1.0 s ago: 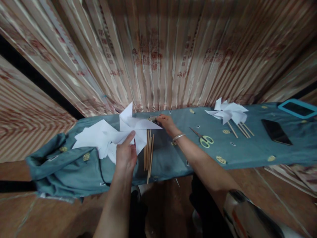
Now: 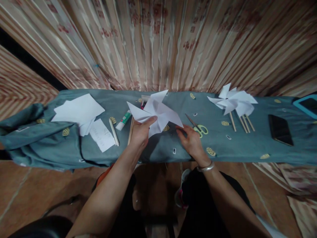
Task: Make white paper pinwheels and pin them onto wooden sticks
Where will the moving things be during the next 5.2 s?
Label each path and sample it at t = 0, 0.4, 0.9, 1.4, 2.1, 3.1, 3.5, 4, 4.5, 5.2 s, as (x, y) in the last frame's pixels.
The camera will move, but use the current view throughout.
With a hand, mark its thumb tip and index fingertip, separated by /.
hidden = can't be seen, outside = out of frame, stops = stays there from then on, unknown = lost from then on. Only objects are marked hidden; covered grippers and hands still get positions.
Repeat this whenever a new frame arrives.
white paper pinwheel: (156, 114) (157, 115) (157, 117) (156, 115) (173, 119) (172, 122) (172, 122) (172, 123) (173, 127) (174, 130)
small metal thumbtack: hidden hidden hidden hidden (176, 127) (175, 128) (175, 128) (176, 129) (174, 131) (174, 134)
left hand: (158, 116)/(153, 111) (160, 117)/(153, 111) (160, 119)/(155, 113) (159, 119)/(156, 114) (173, 128)/(173, 123) (174, 128)/(173, 126) (176, 130)/(173, 128) (175, 129)/(170, 127) (177, 133)/(170, 129) (174, 134)/(168, 131)
right hand: (177, 131)/(174, 128) (173, 133)/(170, 132) (171, 137)/(168, 139) (167, 147)/(162, 149) (178, 129)/(177, 129) (177, 130)/(177, 129) (176, 129)/(176, 130) (176, 129)/(179, 125) (176, 132)/(178, 124) (176, 135)/(175, 130)

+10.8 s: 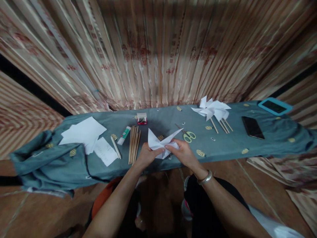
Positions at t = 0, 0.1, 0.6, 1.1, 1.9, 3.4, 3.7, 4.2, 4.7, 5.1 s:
white paper pinwheel: (163, 144) (163, 145) (164, 146) (157, 145) (160, 142) (161, 153) (163, 152) (168, 156) (174, 150) (172, 150)
thin wooden stick: hidden hidden hidden hidden hidden (160, 136) (165, 139) (168, 141) (174, 137) (171, 136)
left hand: (165, 150)/(163, 147) (165, 151)/(163, 148) (164, 153)/(163, 150) (156, 152)/(156, 147) (138, 145)/(140, 141) (161, 140)/(161, 139) (164, 140)/(166, 144) (166, 143)/(169, 146) (173, 141)/(174, 141) (169, 140)/(171, 141)
right hand: (166, 146)/(164, 145) (166, 147)/(164, 146) (166, 148)/(167, 149) (160, 146)/(160, 145) (164, 143)/(163, 141) (163, 153)/(163, 153) (165, 152)/(164, 152) (170, 155)/(167, 154) (174, 150)/(173, 148) (171, 150)/(172, 150)

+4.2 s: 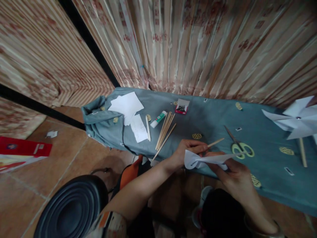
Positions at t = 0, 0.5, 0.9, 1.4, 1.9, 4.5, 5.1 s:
white paper pinwheel: (204, 161) (215, 158) (212, 157) (209, 157) (211, 161) (230, 158) (230, 157)
thin wooden stick: (212, 144) (221, 142) (217, 139) (214, 140) (216, 144) hidden hidden
left hand: (210, 147)/(209, 150) (218, 146)/(217, 146) (213, 143)/(214, 144) (208, 144)/(210, 146) (210, 148)/(212, 149) unknown
right hand: (208, 161)/(203, 159) (216, 159)/(214, 155) (212, 156)/(211, 156) (209, 156)/(207, 157) (211, 161)/(209, 159) (241, 160)/(236, 157) (234, 156)/(231, 154)

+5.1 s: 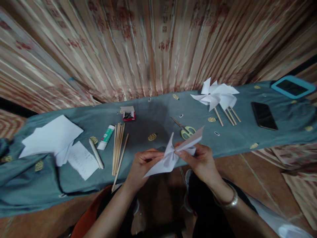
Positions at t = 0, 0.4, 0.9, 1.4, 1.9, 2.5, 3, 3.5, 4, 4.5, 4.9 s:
white paper pinwheel: (174, 154) (183, 167) (174, 157) (172, 154) (165, 138) (147, 124) (144, 122) (146, 121) (152, 118) (149, 117) (158, 120)
thin wooden stick: hidden (169, 158) (165, 156) hidden hidden (144, 164) (144, 163) (147, 159) (152, 155) (149, 154) (156, 157)
small metal thumbtack: hidden hidden hidden hidden (167, 137) (148, 123) (145, 122) (146, 120) (152, 118) (149, 116) (158, 120)
left hand: (166, 157)/(169, 159) (163, 162)/(167, 160) (164, 159)/(167, 159) (166, 157)/(168, 157) (161, 149)/(161, 156) (147, 137)/(146, 145) (147, 137)/(144, 140) (150, 138)/(150, 136) (155, 142)/(153, 139) (153, 142)/(150, 139) (161, 145)/(158, 142)
right hand: (176, 151)/(174, 150) (178, 157)/(176, 154) (174, 153)/(173, 151) (174, 151)/(173, 150) (176, 143)/(172, 137) (159, 151)/(151, 154) (142, 176)/(146, 180) (143, 173)/(146, 179) (148, 169)/(150, 175) (174, 144)/(175, 152) (178, 136)/(178, 137)

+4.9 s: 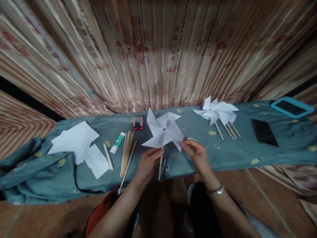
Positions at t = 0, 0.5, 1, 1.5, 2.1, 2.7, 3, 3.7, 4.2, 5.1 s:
white paper pinwheel: (164, 130) (164, 130) (163, 130) (159, 127) (161, 125) (176, 136) (176, 137) (170, 132) (165, 129) (165, 129)
thin wooden stick: (161, 161) (162, 160) (165, 159) (163, 157) (164, 153) (171, 166) (170, 171) (166, 164) (164, 160) (165, 164)
small metal thumbtack: (164, 130) (164, 129) (163, 129) (159, 126) (161, 124) (176, 136) (177, 137) (170, 132) (165, 128) (165, 129)
left hand: (166, 151)/(163, 149) (167, 153)/(164, 148) (168, 155)/(166, 147) (165, 153)/(164, 145) (166, 154)/(164, 150) (175, 167)/(172, 162) (175, 167)/(173, 163) (170, 162)/(168, 158) (167, 158)/(165, 154) (168, 158)/(166, 154)
right hand: (181, 144)/(180, 146) (174, 148)/(176, 151) (170, 151)/(174, 156) (163, 159)/(165, 161) (160, 164)/(163, 168) (197, 129)/(195, 129) (192, 131)/(191, 132) (185, 135)/(186, 136) (176, 141)/(179, 144) (168, 148)/(168, 146)

